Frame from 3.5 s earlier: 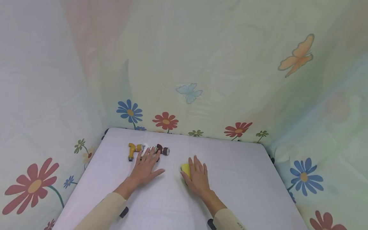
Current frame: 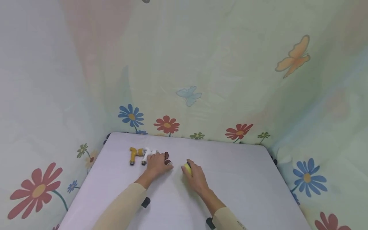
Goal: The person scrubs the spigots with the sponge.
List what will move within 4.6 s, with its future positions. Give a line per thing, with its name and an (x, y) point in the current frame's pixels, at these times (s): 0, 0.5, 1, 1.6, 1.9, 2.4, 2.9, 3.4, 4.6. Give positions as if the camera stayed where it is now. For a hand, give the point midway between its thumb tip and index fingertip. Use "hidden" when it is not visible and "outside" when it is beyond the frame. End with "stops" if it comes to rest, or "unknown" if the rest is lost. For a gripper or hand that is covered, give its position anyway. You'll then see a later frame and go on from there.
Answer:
yellow and blue sponge: (187, 168) (184, 164) (180, 159) (178, 160) (175, 163) (172, 166) (170, 163) (172, 161) (171, 160)
right hand: (193, 163) (193, 160) (187, 153) (185, 154) (181, 156) (180, 165) (176, 162) (177, 159) (178, 157)

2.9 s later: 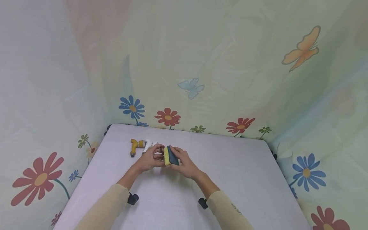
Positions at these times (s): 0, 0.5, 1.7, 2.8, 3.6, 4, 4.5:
yellow and blue sponge: (171, 156) (173, 154) (172, 153) (178, 157) (170, 152) stops

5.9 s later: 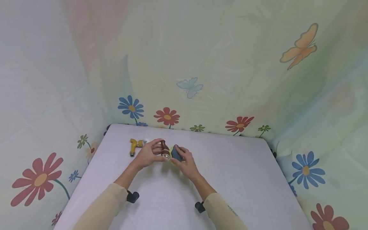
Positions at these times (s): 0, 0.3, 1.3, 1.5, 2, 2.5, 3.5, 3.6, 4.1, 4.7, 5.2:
yellow and blue sponge: (177, 153) (176, 154) (176, 155) (178, 159) (175, 155) (169, 154) (170, 152) (171, 152) (171, 152) (173, 151) (174, 150)
dark red spigot: (164, 149) (164, 148) (163, 147) (163, 143) (161, 143) (158, 142) (163, 153) (162, 154) (161, 156) stops
left hand: (174, 149) (173, 148) (173, 147) (170, 142) (168, 141) (170, 142) (174, 151) (174, 152) stops
right hand: (181, 152) (180, 154) (181, 156) (183, 159) (180, 155) (175, 156) (176, 155) (176, 155) (177, 154) (179, 153) (180, 152)

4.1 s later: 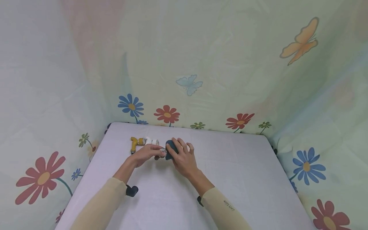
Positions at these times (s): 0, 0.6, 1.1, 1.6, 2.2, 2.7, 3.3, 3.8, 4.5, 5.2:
yellow and blue sponge: (171, 149) (173, 149) (174, 148) (174, 148) (172, 149) (168, 150) (166, 151) (165, 154) stops
dark red spigot: (161, 154) (162, 156) (162, 156) (162, 155) (160, 154) (159, 150) (160, 147) (161, 144) (160, 142) (159, 142)
left hand: (174, 152) (173, 153) (173, 153) (172, 153) (170, 151) (169, 147) (168, 145) (167, 144) (167, 141) (167, 140)
right hand: (178, 152) (179, 151) (180, 149) (180, 150) (178, 150) (176, 152) (174, 153) (172, 156) (170, 160) (172, 159)

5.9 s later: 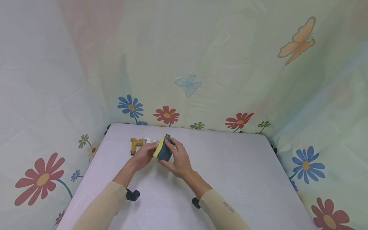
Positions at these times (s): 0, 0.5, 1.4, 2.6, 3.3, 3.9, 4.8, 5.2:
dark red spigot: (166, 137) (161, 144) (162, 145) (160, 141) (159, 143) stops

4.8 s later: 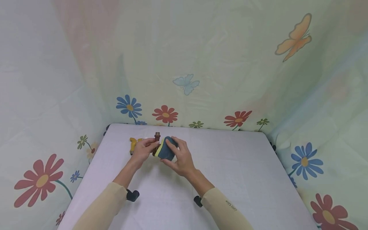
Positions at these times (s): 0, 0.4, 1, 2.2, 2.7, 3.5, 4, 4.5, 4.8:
right hand: (171, 151) (172, 149) (173, 148) (175, 145) (176, 144) (166, 158) (166, 157) (169, 153) (170, 151)

